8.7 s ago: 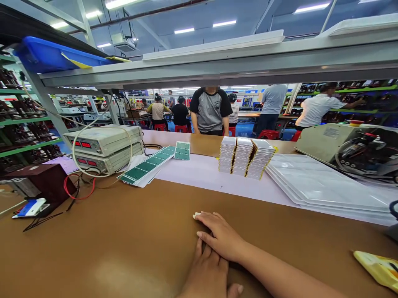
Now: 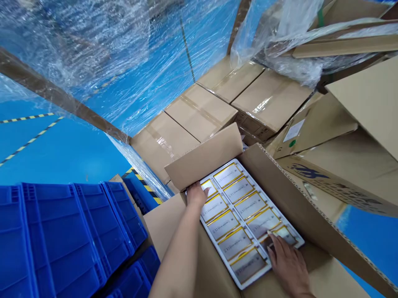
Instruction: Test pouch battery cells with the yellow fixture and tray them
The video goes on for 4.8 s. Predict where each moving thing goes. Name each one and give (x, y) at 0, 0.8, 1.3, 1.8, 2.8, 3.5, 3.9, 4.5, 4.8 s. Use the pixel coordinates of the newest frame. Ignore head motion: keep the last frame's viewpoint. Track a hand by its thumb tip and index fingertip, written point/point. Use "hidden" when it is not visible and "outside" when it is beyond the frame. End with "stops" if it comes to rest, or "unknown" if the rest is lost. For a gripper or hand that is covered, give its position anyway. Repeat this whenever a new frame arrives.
stack of white trays of pouch battery cells: (244, 222) (245, 222) (247, 222) (248, 221) (245, 225) (246, 229) (251, 232) (247, 228) (246, 229)
right hand: (272, 248)/(271, 234) (278, 251)/(275, 237) (280, 252)/(274, 237) (282, 252)/(274, 235) (216, 180)/(211, 179) (231, 190)/(225, 190) (246, 201)/(235, 198) (244, 197)/(235, 197) (243, 196)/(233, 197)

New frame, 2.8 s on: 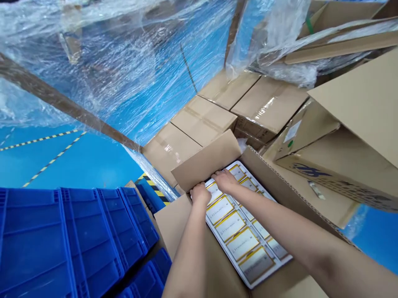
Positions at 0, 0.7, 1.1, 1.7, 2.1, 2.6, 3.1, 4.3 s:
stack of white trays of pouch battery cells: (245, 222) (240, 221) (244, 223) (240, 220) (239, 221) (240, 222) (239, 219) (238, 217)
left hand: (209, 193)/(205, 187) (215, 206)/(210, 196) (204, 198)/(205, 192) (209, 192)/(207, 189) (212, 193)/(208, 190) (213, 192)/(210, 189) (212, 193)/(208, 189) (205, 188)/(206, 188)
right hand: (218, 181)/(213, 181) (228, 189)/(224, 189) (240, 197)/(231, 195) (239, 194)/(232, 194) (238, 193)/(230, 194) (238, 194)/(231, 195) (238, 194)/(231, 196) (241, 195)/(234, 198)

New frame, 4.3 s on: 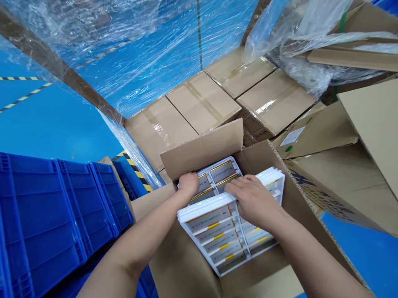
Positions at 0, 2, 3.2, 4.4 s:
stack of white trays of pouch battery cells: (235, 222) (237, 210) (239, 214) (227, 266)
left hand: (194, 179)/(195, 179) (222, 189)/(212, 183) (211, 201)/(203, 192) (179, 228)/(178, 225)
right hand: (240, 196)/(231, 198) (272, 245)/(270, 234) (277, 206)/(262, 201) unknown

